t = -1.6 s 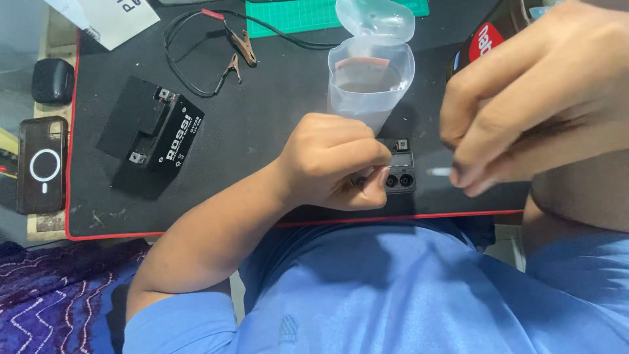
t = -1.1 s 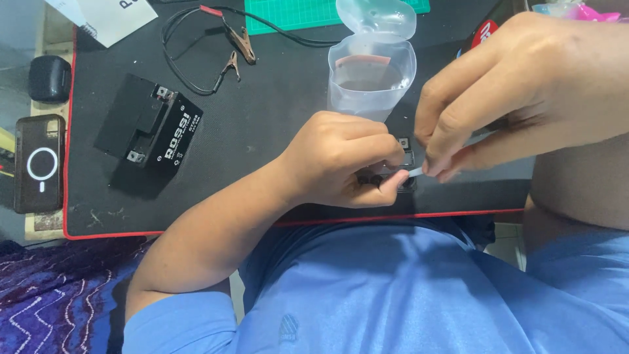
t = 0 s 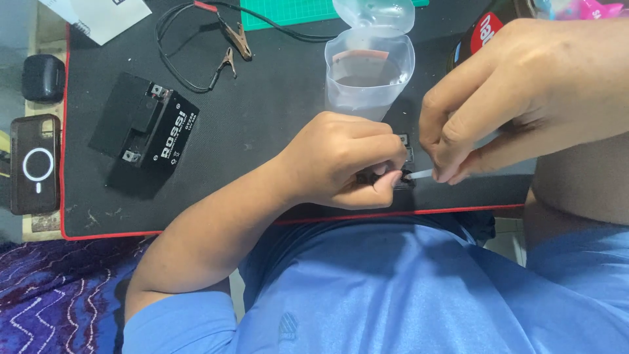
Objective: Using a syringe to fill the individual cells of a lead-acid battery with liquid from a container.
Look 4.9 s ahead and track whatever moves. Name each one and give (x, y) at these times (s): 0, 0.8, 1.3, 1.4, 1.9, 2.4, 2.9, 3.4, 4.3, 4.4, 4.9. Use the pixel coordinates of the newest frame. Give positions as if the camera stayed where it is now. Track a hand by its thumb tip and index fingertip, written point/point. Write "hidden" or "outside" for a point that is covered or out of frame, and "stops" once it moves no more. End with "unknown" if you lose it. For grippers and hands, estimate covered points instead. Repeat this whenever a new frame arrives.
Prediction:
small translucent plastic syringe: (430, 173) (432, 173) (434, 171) (435, 170) (437, 168) stops
left hand: (393, 166)/(390, 167) (412, 183)/(422, 164) (403, 184)/(420, 151) (404, 183)/(422, 154) (405, 185)/(417, 159) (408, 183)/(408, 175) stops
right hand: (454, 177)/(453, 177) (465, 182)/(439, 175) (454, 165)/(467, 159) (466, 163)/(497, 153) (493, 152)/(592, 101) (491, 150)/(579, 112) (490, 153)/(566, 109) (492, 152)/(567, 115) (500, 159)/(584, 121) (501, 158)/(583, 123) (570, 182)/(421, 111)

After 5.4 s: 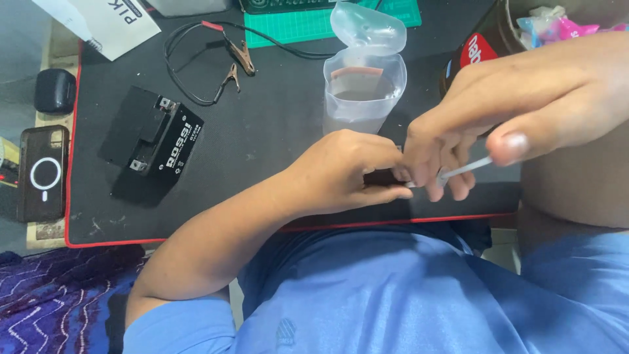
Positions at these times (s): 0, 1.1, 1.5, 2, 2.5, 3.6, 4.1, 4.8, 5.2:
small translucent plastic syringe: (444, 177) (436, 27) (423, 41) (408, 57) (399, 76) hidden (432, 172) (427, 182) (424, 182)
left hand: (408, 194)/(404, 179) (409, 177)/(358, 172) (409, 178)/(362, 174) (409, 178)/(364, 174) (408, 177)/(367, 173) (387, 179)/(373, 175) (407, 189)/(411, 172) (407, 185)/(416, 177) (408, 188)/(417, 181)
right hand: (496, 151)/(434, 194) outside/(431, 23) outside/(414, 43) (444, 30)/(415, 48) (414, 60)/(419, 77) unknown

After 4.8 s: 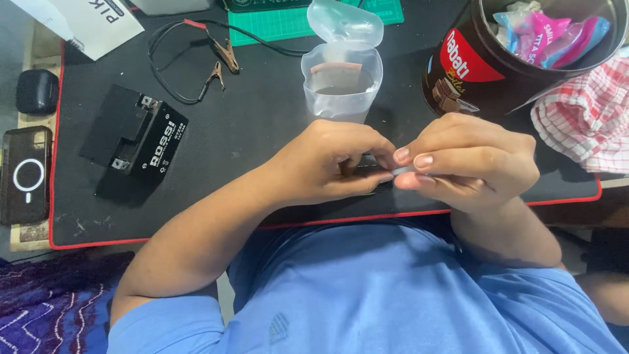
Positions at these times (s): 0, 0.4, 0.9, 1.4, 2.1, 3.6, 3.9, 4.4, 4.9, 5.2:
small translucent plastic syringe: (403, 171) (400, 171) (400, 165) (396, 166) (402, 157) (408, 158) stops
left hand: (384, 175)/(393, 166) (385, 177)/(394, 171) (388, 178)/(391, 171) (389, 178)/(390, 171) (386, 180)/(399, 153) (387, 177)/(381, 160) stops
right hand: (397, 177)/(420, 161) (392, 181)/(414, 162) (390, 172)/(412, 156) (403, 167)/(403, 153) (402, 164)/(411, 136) (424, 137)/(449, 117) (424, 142)/(453, 121) (424, 139)/(449, 118) (425, 142)/(448, 121) (431, 161)/(434, 109)

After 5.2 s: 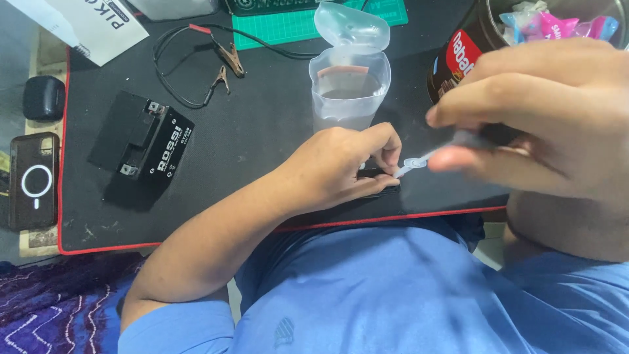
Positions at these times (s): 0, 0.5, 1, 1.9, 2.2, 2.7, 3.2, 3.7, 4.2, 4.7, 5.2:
small translucent plastic syringe: (416, 162) (406, 163) (399, 169) (402, 168) (404, 166) (415, 163) stops
left hand: (391, 181)/(386, 163) (391, 181)/(386, 162) (389, 184)/(388, 159) (394, 178)/(398, 173) (393, 179)/(400, 171) (391, 184)/(404, 157) (390, 184)/(403, 159) (388, 183)/(401, 161) (388, 183)/(399, 162) stops
right hand: (437, 167)/(439, 116) (430, 146)/(420, 150) (421, 171)/(405, 157) (417, 157)/(403, 160) (414, 160)/(416, 155) (443, 144)/(499, 97) (448, 143)/(508, 88) (447, 144)/(507, 87) (446, 144)/(506, 86) (438, 143)/(505, 91) (441, 142)/(506, 91)

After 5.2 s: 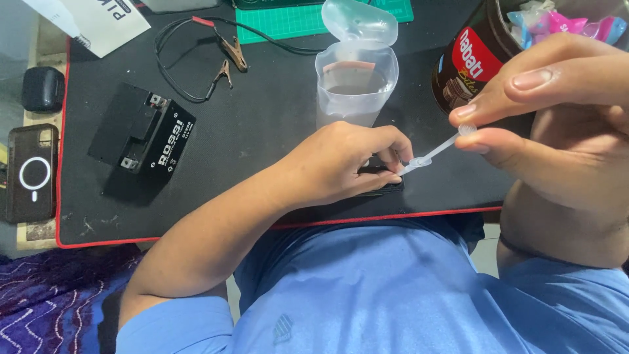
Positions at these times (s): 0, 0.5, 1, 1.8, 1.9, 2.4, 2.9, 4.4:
small translucent plastic syringe: (422, 161) (423, 161) (422, 160) (423, 161) (422, 161) (420, 161) (419, 162) (407, 34)
left hand: (394, 180)/(402, 162) (394, 181)/(401, 158) (394, 180)/(399, 157) (397, 182)/(398, 159) (396, 182)/(398, 159) (391, 178)/(389, 161) (381, 176)/(359, 170) (305, 54)/(291, 13)
right hand: (449, 138)/(519, 87) (453, 141)/(519, 95) (458, 142)/(517, 103) (458, 137)/(516, 111) (458, 137)/(514, 112) (495, 153)/(400, 133) (493, 152)/(390, 166) outside

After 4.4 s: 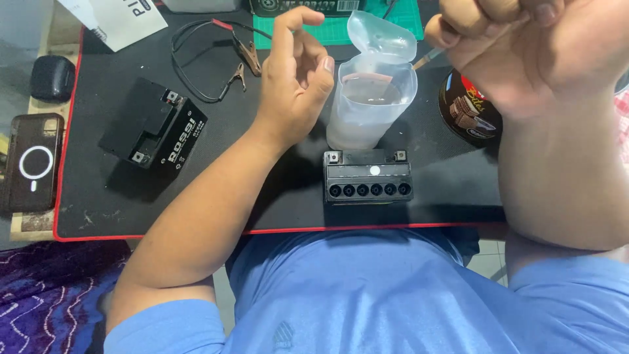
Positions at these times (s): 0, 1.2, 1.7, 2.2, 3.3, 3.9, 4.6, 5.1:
small translucent plastic syringe: (434, 52) (405, 71) (403, 72) hidden (455, 161) (442, 176) (439, 188) (439, 180)
left hand: (328, 63)/(318, 24) (331, 65)/(333, 44) (331, 64)/(334, 51) (281, 51)/(285, 55) (356, 172)/(341, 171) (374, 172)/(365, 173) (414, 192)/(421, 175) (408, 194)/(424, 166)
right hand: outside/(546, 22) outside/(490, 23) outside/(486, 22) unknown

